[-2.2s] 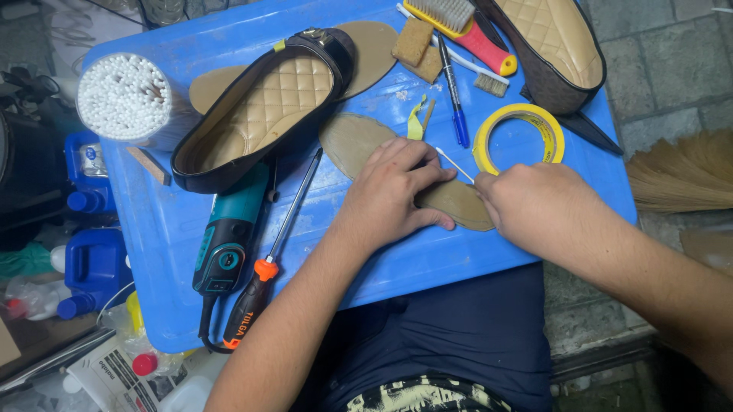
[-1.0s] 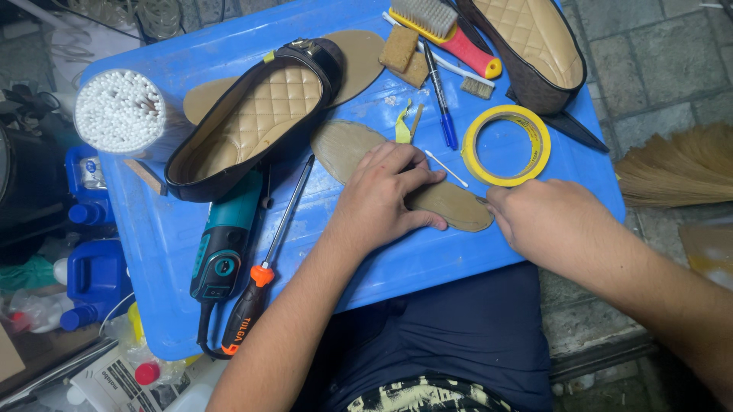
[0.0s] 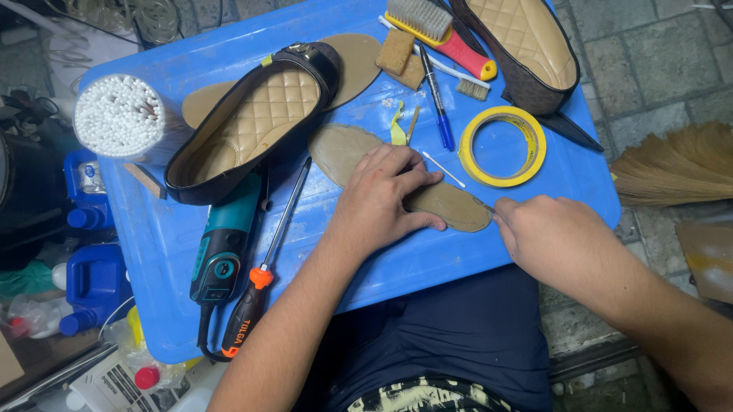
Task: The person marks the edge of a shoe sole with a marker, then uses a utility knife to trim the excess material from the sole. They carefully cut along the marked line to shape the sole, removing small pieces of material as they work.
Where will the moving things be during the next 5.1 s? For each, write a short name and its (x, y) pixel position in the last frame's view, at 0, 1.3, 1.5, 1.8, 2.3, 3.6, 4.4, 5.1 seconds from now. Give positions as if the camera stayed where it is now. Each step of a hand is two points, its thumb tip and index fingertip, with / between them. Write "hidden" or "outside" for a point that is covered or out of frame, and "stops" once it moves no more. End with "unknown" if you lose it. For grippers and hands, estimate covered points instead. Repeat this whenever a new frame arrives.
tan shoe sole with marked edge: (399, 179) (390, 197) (390, 196) (389, 198) (389, 204) (410, 199) (512, 168) (487, 200)
yellow utility knife: (490, 208) (494, 210) (495, 210) (493, 212) (493, 214) (561, 200) (663, 172) (601, 208)
left hand: (441, 233)/(435, 176) (468, 236)/(458, 189) (469, 236)/(457, 190) (469, 235)/(456, 189) (471, 237)/(458, 189) (468, 177)/(449, 170) (366, 166)/(382, 148) (388, 160)/(376, 156)
right hand: (498, 223)/(508, 224) (495, 220)/(504, 226) (495, 222)/(504, 229) (493, 221)/(504, 229) (492, 221)/(502, 231) (505, 213)/(545, 209) (613, 168)/(637, 192) (556, 233)/(594, 218)

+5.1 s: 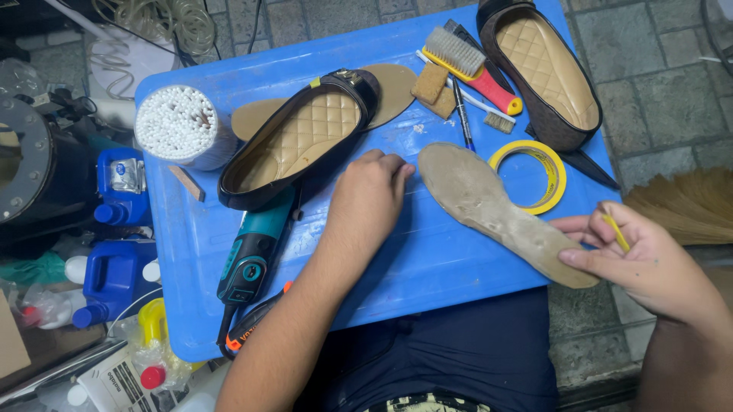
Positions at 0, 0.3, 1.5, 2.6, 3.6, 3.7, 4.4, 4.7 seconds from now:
tan shoe sole with marked edge: (504, 217) (467, 226) (402, 207) (394, 220) (385, 234) (383, 235) stops
yellow utility knife: (616, 232) (586, 250) (476, 142) stops
left hand: (414, 173)/(402, 169) (445, 174)/(397, 134) (411, 161)/(417, 155) (422, 169)/(417, 156) (429, 181)/(425, 180) (429, 181)/(427, 176) (423, 172)/(414, 156) (423, 178)/(416, 167)
right hand: (571, 253)/(609, 241) (539, 280)/(577, 265) (446, 172)/(474, 154) (441, 165)/(471, 147) (444, 164)/(471, 152) (443, 165)/(469, 153) (439, 169)/(469, 153) (445, 168)/(472, 156)

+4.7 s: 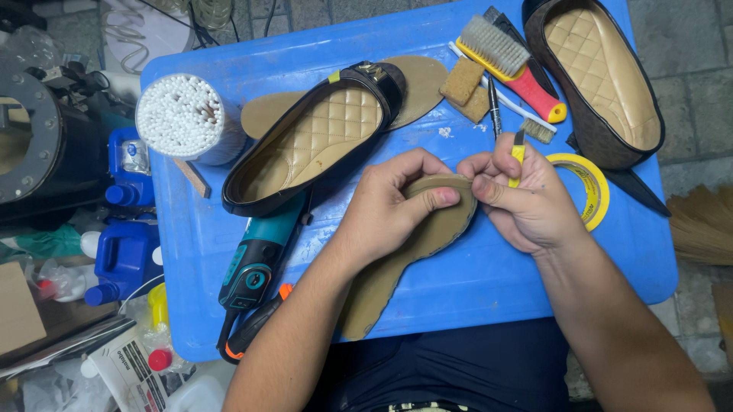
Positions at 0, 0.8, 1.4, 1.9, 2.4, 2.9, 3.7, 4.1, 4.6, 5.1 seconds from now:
tan shoe sole with marked edge: (399, 254) (401, 239) (389, 260) (418, 206) (433, 143) (437, 139) (424, 134) (413, 134) (465, 186) (484, 227)
yellow utility knife: (517, 160) (484, 163) (486, 177) (474, 202) (537, 168) (542, 199) (523, 213) (520, 230) (555, 234) (594, 239)
left hand: (456, 197)/(448, 183) (437, 165)/(427, 154) (454, 203)/(429, 186) (392, 130)/(385, 125) (462, 205)/(466, 166) (455, 197)/(460, 163) (475, 213)/(463, 170) (481, 209)/(479, 189) (554, 240)/(558, 229) (595, 279)/(587, 219)
right hand: (480, 185)/(512, 175) (479, 168)/(471, 166) (480, 185)/(461, 183) (449, 215)/(451, 213) (514, 177)/(496, 170) (512, 214)/(500, 205) (521, 226)/(504, 196) (506, 234)/(525, 223) (575, 256)/(580, 230) (601, 250)/(592, 233)

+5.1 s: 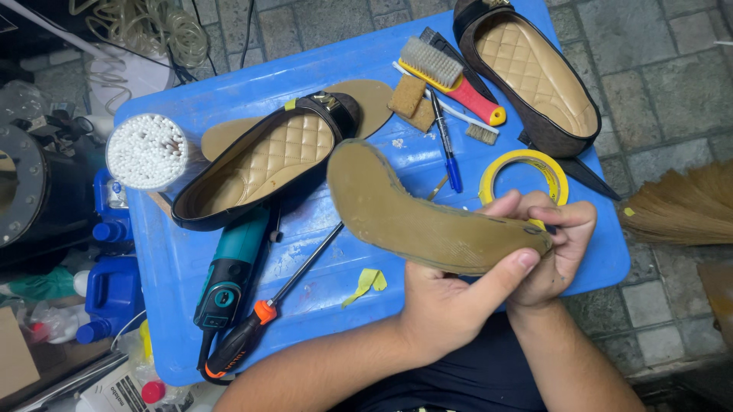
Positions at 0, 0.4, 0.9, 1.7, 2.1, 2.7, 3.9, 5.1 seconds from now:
tan shoe sole with marked edge: (427, 220) (395, 210) (395, 185) (395, 187) (395, 190) (394, 189) (395, 182) (396, 177)
yellow utility knife: (538, 225) (525, 223) (506, 223) (508, 225) (506, 223) hidden hidden hidden
left hand: (525, 258)/(514, 204) (499, 226)/(495, 202) (490, 217)/(487, 205) (488, 223)/(492, 214) (486, 220)/(492, 211) (488, 217)/(493, 207) (484, 218)/(485, 206) (484, 220)/(485, 208)
right hand: (542, 234)/(539, 220) (538, 228)/(524, 213) (511, 230)/(516, 219) (507, 228)/(518, 219) (504, 222)/(516, 220) stops

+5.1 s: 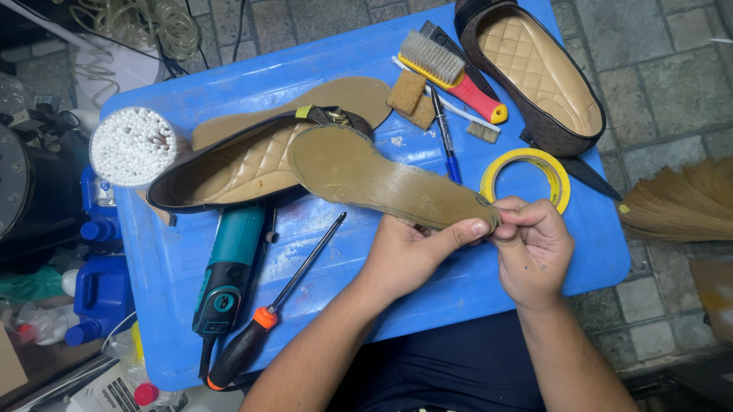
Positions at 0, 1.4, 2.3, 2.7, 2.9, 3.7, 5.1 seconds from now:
tan shoe sole with marked edge: (387, 183) (371, 191) (399, 179) (413, 175) (414, 165) (400, 157) (407, 166)
yellow tape scrap: hidden hidden hidden (363, 314) (432, 346) hidden hidden
left hand: (480, 227)/(480, 214) (456, 245)/(453, 232) (457, 265)/(448, 229) (446, 252)/(446, 221) (439, 237)/(439, 209) (435, 218)/(436, 197) (450, 232)/(442, 206)
right hand: (500, 226)/(508, 223) (476, 236)/(481, 234) (481, 237)/(470, 231) (475, 233)/(460, 234) (467, 226)/(457, 223) (465, 236)/(470, 228) (471, 228)/(475, 227)

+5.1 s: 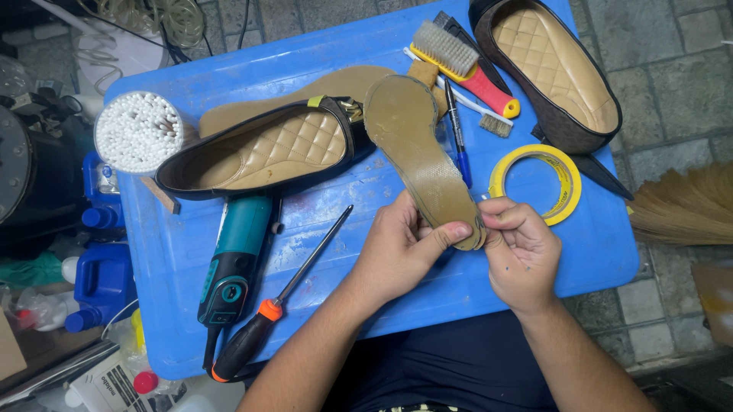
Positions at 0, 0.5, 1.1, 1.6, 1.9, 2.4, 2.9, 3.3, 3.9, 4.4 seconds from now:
tan shoe sole with marked edge: (423, 161) (417, 158) (399, 165) (403, 170) (403, 170) (406, 166) (409, 168) (464, 193) (419, 161) (429, 164)
left hand: (464, 228)/(456, 203) (412, 164)/(432, 173) (413, 188)/(425, 185) (418, 194)/(427, 190) (422, 197)/(429, 188) (428, 199)/(432, 188) (432, 201)/(435, 192) (487, 244)/(479, 215) (424, 198)/(426, 191) (427, 194)/(432, 189)
right hand: (484, 225)/(488, 225) (464, 228)/(469, 229) (463, 232)/(468, 236) (467, 234)/(472, 238) (467, 234)/(473, 236) (470, 234)/(475, 236) (472, 232)/(477, 234) (486, 228)/(506, 219) (481, 237)/(495, 214) (465, 227)/(475, 184)

